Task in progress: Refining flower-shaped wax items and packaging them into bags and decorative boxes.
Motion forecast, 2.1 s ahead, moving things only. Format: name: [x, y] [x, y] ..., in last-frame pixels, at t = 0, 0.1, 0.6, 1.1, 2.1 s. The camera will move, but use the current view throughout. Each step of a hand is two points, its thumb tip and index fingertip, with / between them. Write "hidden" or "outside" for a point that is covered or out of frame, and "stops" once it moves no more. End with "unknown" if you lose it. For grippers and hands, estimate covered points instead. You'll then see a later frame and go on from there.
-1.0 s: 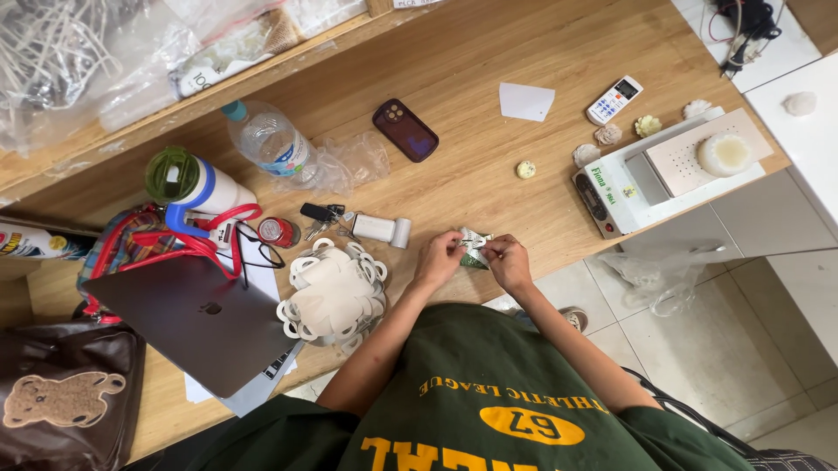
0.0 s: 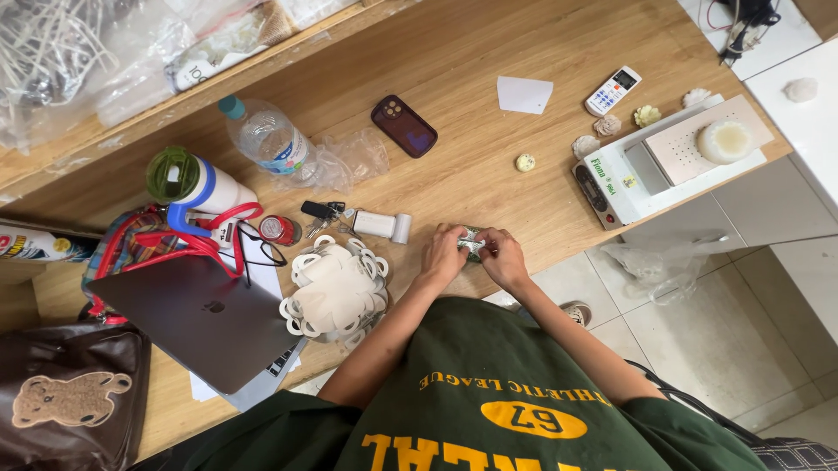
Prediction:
small green and white floral gift box: [471, 245] [474, 244] [478, 247] [469, 242] outside
left hand: [467, 248]/[463, 234] [468, 248]/[466, 234] [466, 241]/[468, 239] [467, 252]/[450, 232] [650, 264]/[651, 252]
right hand: [486, 249]/[481, 235] [483, 247]/[480, 238] [483, 249]/[481, 242] [479, 252]/[491, 228] outside

